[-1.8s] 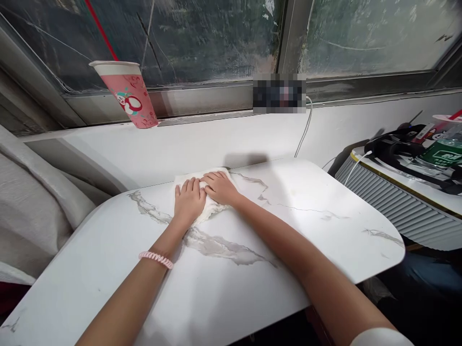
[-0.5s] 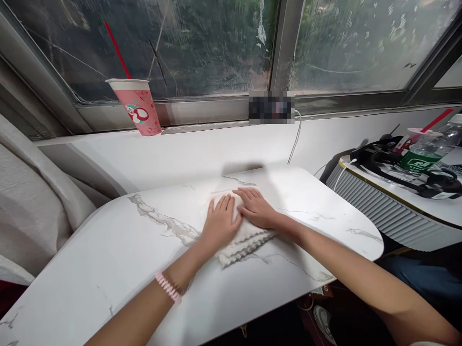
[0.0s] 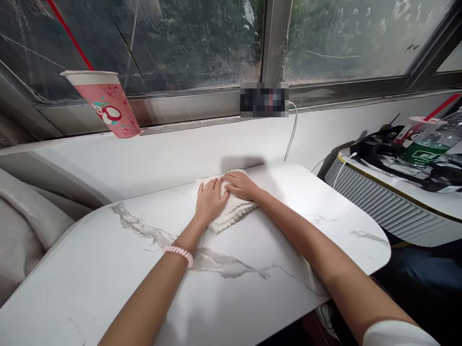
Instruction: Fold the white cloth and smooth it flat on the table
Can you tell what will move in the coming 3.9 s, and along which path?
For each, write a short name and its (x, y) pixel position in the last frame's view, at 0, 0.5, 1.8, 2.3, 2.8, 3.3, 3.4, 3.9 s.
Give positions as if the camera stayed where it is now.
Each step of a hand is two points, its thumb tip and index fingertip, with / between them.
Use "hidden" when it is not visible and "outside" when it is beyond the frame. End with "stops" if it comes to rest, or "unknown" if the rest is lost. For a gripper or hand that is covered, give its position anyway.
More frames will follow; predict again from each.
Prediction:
white cloth: (227, 201) (237, 212) (242, 187) (258, 191) (299, 278) (258, 241) (243, 226) (210, 201)
left hand: (226, 190)/(223, 181) (237, 200)/(232, 188) (244, 176)/(241, 169) (260, 182)/(254, 174) (306, 263)/(288, 231) (260, 232)/(257, 210) (244, 220)/(245, 202) (203, 190)/(209, 183)
right hand: (226, 186)/(220, 180) (238, 194)/(230, 188) (244, 172)/(238, 169) (258, 178)/(252, 173) (296, 251)/(281, 228) (258, 220)/(251, 207) (244, 210)/(239, 200) (211, 190)/(208, 184)

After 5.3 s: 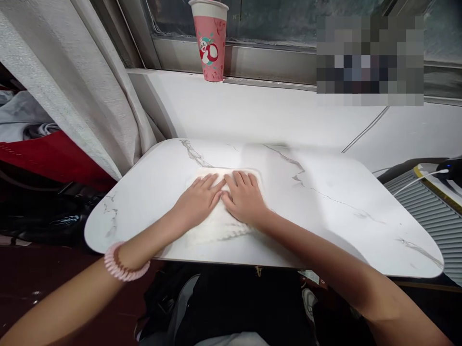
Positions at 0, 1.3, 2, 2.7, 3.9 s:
white cloth: (221, 207) (158, 178) (204, 176) (319, 183) (250, 214)
left hand: (221, 191)/(225, 180) (156, 170)/(162, 161) (206, 167)/(207, 159) (325, 177)/(320, 168) (262, 208)/(250, 188)
right hand: (225, 190)/(224, 180) (161, 165)/(166, 161) (209, 164)/(206, 160) (328, 175)/(318, 169) (258, 195)/(245, 187)

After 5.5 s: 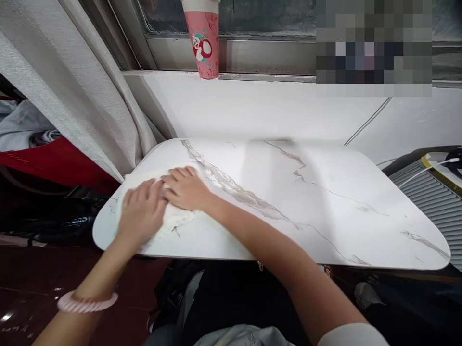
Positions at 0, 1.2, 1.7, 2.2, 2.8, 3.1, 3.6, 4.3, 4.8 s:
white cloth: (160, 202) (245, 178) (156, 185) (259, 158) (302, 161) (254, 152) (188, 152) (286, 158) (292, 162)
left hand: (169, 194)/(169, 180) (244, 174)/(245, 160) (154, 180)/(159, 168) (258, 156)/(257, 145) (303, 156)/(302, 147) (250, 147)/(252, 139) (184, 142)/(185, 138) (289, 148)/(282, 140) (295, 160)/(293, 148)
right hand: (165, 190)/(163, 181) (248, 166)/(243, 159) (159, 170)/(159, 167) (260, 149)/(256, 145) (306, 149)/(301, 144) (256, 142)/(255, 138) (190, 140)/(189, 139) (290, 145)/(285, 141) (298, 154)/(292, 149)

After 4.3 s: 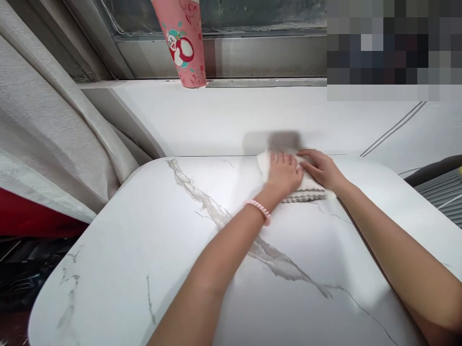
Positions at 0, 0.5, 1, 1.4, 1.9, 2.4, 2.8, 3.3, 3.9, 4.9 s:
white cloth: (295, 178) (302, 183) (325, 313) (292, 258) (250, 174) (248, 224) (236, 308) (218, 176) (199, 187) (144, 210)
left hand: (298, 166)/(288, 155) (307, 182)/(302, 165) (338, 309)/(325, 260) (302, 258)/(298, 225) (250, 168)/(253, 158) (246, 219)/(247, 204) (231, 289)/(235, 256) (213, 171)/(219, 160) (195, 184)/(202, 176) (142, 204)/(151, 190)
right hand: (298, 163)/(292, 157) (309, 173)/(301, 166) (334, 286)/(317, 249) (304, 239)/(288, 217) (258, 162)/(252, 157) (251, 211)/(245, 197) (241, 287)/(232, 251) (220, 166)/(220, 161) (200, 178)/(202, 172) (145, 201)/(149, 189)

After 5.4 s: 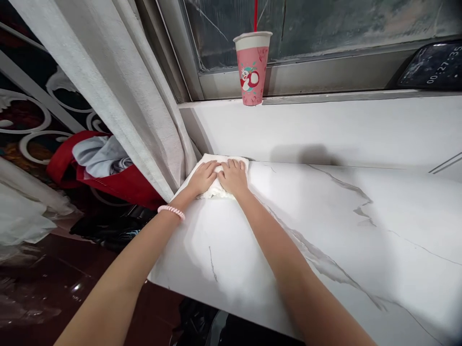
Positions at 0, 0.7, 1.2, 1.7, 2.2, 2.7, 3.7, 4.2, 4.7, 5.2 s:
white cloth: (218, 177) (206, 259) (249, 181) (266, 168) (274, 204) (318, 309) (306, 179) (327, 215) (422, 339) (416, 248)
left hand: (216, 172)/(221, 165) (202, 250)/(208, 229) (247, 177)/(250, 171) (263, 160)/(266, 156) (273, 197)/(273, 186) (336, 312)/(312, 257) (308, 174)/(308, 164) (335, 214)/(332, 192) outside/(410, 283) (438, 254)/(420, 221)
right hand: (223, 170)/(222, 165) (207, 251)/(207, 225) (253, 178)/(249, 170) (271, 162)/(265, 156) (282, 200)/(274, 188) (338, 303)/(311, 264) (312, 172)/(309, 160) (336, 208)/(328, 188) (432, 340)/(416, 277) (435, 240)/(408, 213)

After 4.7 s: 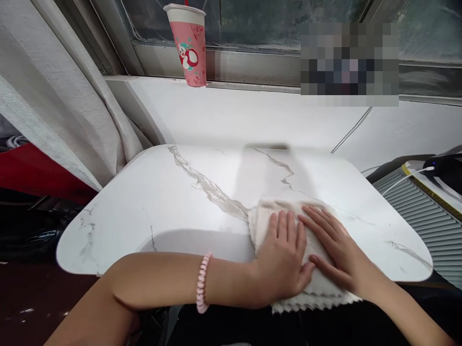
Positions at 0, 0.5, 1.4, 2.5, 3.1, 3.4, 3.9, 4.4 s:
white cloth: (302, 255) (312, 203) (277, 167) (248, 238) (236, 164) (233, 159) (234, 156) (227, 174)
left hand: (316, 266)/(302, 223) (320, 203)/(315, 185) (279, 165)/(280, 153) (253, 236)/(259, 211) (238, 158)/(241, 152) (233, 150)/(238, 149) (233, 147)/(237, 146) (229, 164)/(233, 159)
right hand: (307, 254)/(300, 216) (319, 195)/(310, 180) (281, 159)/(279, 151) (255, 224)/(250, 199) (240, 158)/(240, 152) (237, 151)/(236, 146) (238, 150)/(236, 145) (233, 167)/(231, 158)

